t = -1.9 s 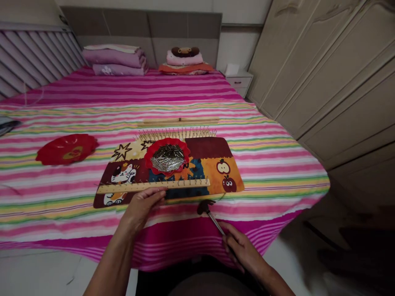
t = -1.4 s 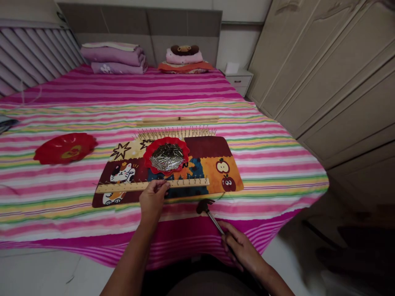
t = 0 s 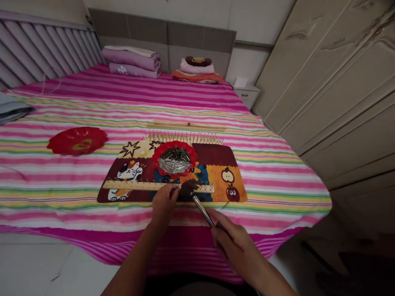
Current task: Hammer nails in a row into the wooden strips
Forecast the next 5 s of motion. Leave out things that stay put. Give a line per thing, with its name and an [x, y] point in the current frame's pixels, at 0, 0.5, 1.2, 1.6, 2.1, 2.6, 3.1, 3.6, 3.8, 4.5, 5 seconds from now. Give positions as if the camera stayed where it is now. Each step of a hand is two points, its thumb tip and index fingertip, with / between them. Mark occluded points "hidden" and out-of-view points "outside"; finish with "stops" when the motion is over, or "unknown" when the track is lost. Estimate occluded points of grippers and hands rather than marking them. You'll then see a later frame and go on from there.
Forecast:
claw hammer: [209, 220] [219, 237] [219, 237] [219, 238] [218, 241] [197, 210] [211, 232] [215, 236] stops
steel nail: hidden hidden [170, 169] [169, 186] [171, 185] [172, 186] [170, 187] hidden hidden hidden hidden
left hand: [177, 190]/[178, 189] [172, 168]/[174, 169] [173, 167]/[168, 167] [171, 187]/[167, 187] [171, 187]/[171, 187] [170, 189]/[172, 188] [167, 189]/[169, 187] [170, 167]/[170, 170] [170, 168]/[169, 170] [166, 168]/[167, 170] [164, 178]/[165, 173]
right hand: [213, 228]/[203, 210] [224, 241]/[216, 232] [224, 241]/[216, 232] [223, 242]/[216, 232] [222, 245]/[215, 233] [199, 214]/[191, 199] [215, 238]/[206, 223] [220, 240]/[212, 231] stops

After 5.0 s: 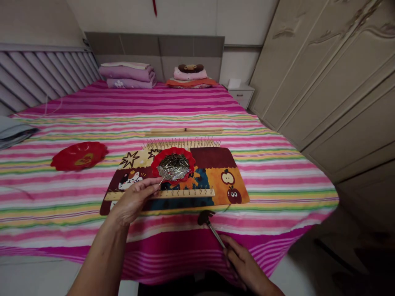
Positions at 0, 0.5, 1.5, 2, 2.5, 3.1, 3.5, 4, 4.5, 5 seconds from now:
claw hammer: [220, 242] [221, 243] [219, 246] [184, 212] [216, 245] [223, 253] [224, 249] [225, 245] [225, 245] [228, 248]
wooden strip partly studded with nails: [160, 194] [160, 194] [160, 194] [160, 194] [163, 195] [180, 196] [190, 196] [194, 195] stops
steel nail: [163, 181] [163, 194] [166, 194] [166, 194] hidden hidden hidden hidden hidden hidden
steel nail: hidden hidden hidden hidden hidden hidden hidden hidden [171, 171] [160, 218]
left hand: [162, 186]/[163, 180] [164, 195]/[161, 195] [165, 195]/[166, 196] [164, 197]/[165, 198] [123, 205]/[124, 201] [132, 202]/[132, 199] [135, 200]/[135, 195] [178, 175]/[179, 176] [171, 173]/[171, 175] [153, 220]/[150, 227]
right hand: [224, 245]/[216, 236] [224, 247]/[216, 237] [220, 250]/[213, 239] [187, 219]/[178, 204] [222, 254]/[214, 237] [228, 262]/[220, 247] unknown

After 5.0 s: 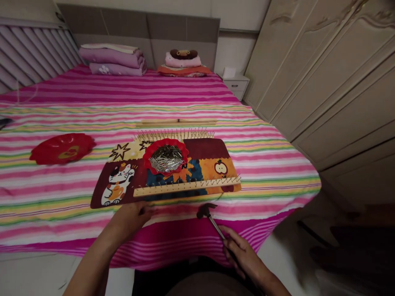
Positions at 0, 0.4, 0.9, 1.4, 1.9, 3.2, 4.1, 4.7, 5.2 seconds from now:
steel nail: [154, 209] [151, 204] [180, 190] [189, 185] [190, 185] hidden hidden hidden hidden
steel nail: hidden hidden hidden hidden hidden hidden [170, 164] [182, 185] [184, 185]
left hand: [147, 211]/[143, 218] [145, 203]/[143, 208] [178, 192]/[177, 190] [186, 188]/[187, 190] [190, 187]/[191, 186] [171, 178]/[174, 176] [172, 164]/[171, 165] [182, 186]/[183, 186] [183, 187]/[185, 186]

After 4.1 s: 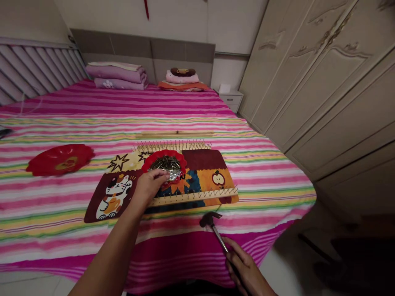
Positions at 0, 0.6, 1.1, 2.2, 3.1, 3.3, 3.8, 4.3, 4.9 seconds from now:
steel nail: [169, 174] [180, 196] [182, 196] [179, 196] hidden hidden hidden hidden hidden
steel nail: hidden hidden hidden hidden [165, 174] [166, 175] [172, 198] [176, 197] [177, 197]
left hand: [171, 175]/[169, 175] [180, 197]/[181, 197] [181, 198]/[183, 197] [177, 199]/[180, 197] [165, 176]/[165, 178] [167, 178]/[166, 176] [172, 202]/[171, 198] [176, 198]/[176, 195] [176, 198]/[175, 198]
right hand: [226, 249]/[221, 238] [226, 249]/[221, 237] [226, 249]/[220, 237] [224, 253]/[216, 237] [224, 246]/[219, 235] [224, 246]/[219, 235] [224, 247]/[219, 235] [224, 248]/[218, 235] [219, 250]/[214, 233]

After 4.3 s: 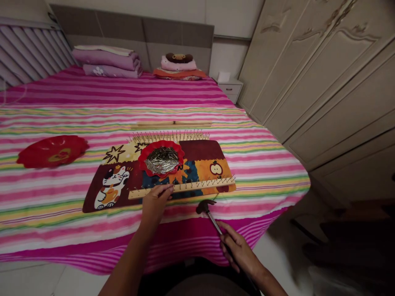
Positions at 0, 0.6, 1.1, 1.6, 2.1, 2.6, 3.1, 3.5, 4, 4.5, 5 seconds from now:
claw hammer: [219, 230] [215, 231] [196, 208] [208, 220] [216, 228] [216, 228] [216, 229] stops
steel nail: hidden hidden hidden hidden hidden [164, 163] [164, 175] [165, 193] [166, 189] stops
left hand: [173, 188]/[173, 185] [173, 188]/[173, 188] [173, 190]/[176, 188] [163, 182]/[165, 179] [166, 171]/[167, 173] [163, 166]/[164, 167] [162, 178]/[162, 174] [166, 196]/[165, 192] [166, 190]/[167, 188] stops
right hand: [221, 233]/[215, 222] [216, 234]/[211, 220] [199, 212]/[191, 197] unknown

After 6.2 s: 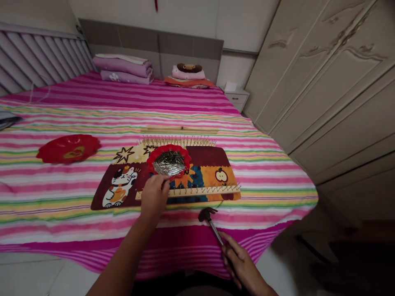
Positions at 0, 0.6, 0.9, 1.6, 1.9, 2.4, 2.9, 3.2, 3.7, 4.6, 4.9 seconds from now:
claw hammer: [220, 239] [219, 237] [219, 237] [219, 238] [219, 238] [204, 225] [203, 230] [217, 240] stops
steel nail: hidden hidden [172, 168] [167, 192] [168, 192] [169, 193] [168, 193] hidden hidden hidden hidden
left hand: [168, 181]/[170, 179] [169, 173]/[170, 176] [173, 170]/[172, 172] [168, 193]/[167, 194] [168, 193]/[167, 193] [168, 195]/[170, 195] [167, 195]/[169, 196] [163, 188]/[165, 186] [172, 172]/[173, 174] [158, 188]/[156, 188] [161, 192]/[159, 192]
right hand: [223, 242]/[218, 231] [222, 240]/[216, 230] [221, 240]/[216, 229] [221, 242]/[216, 230] [221, 242]/[217, 231] [206, 230]/[200, 213] [206, 236]/[197, 219] [220, 243]/[214, 231] stops

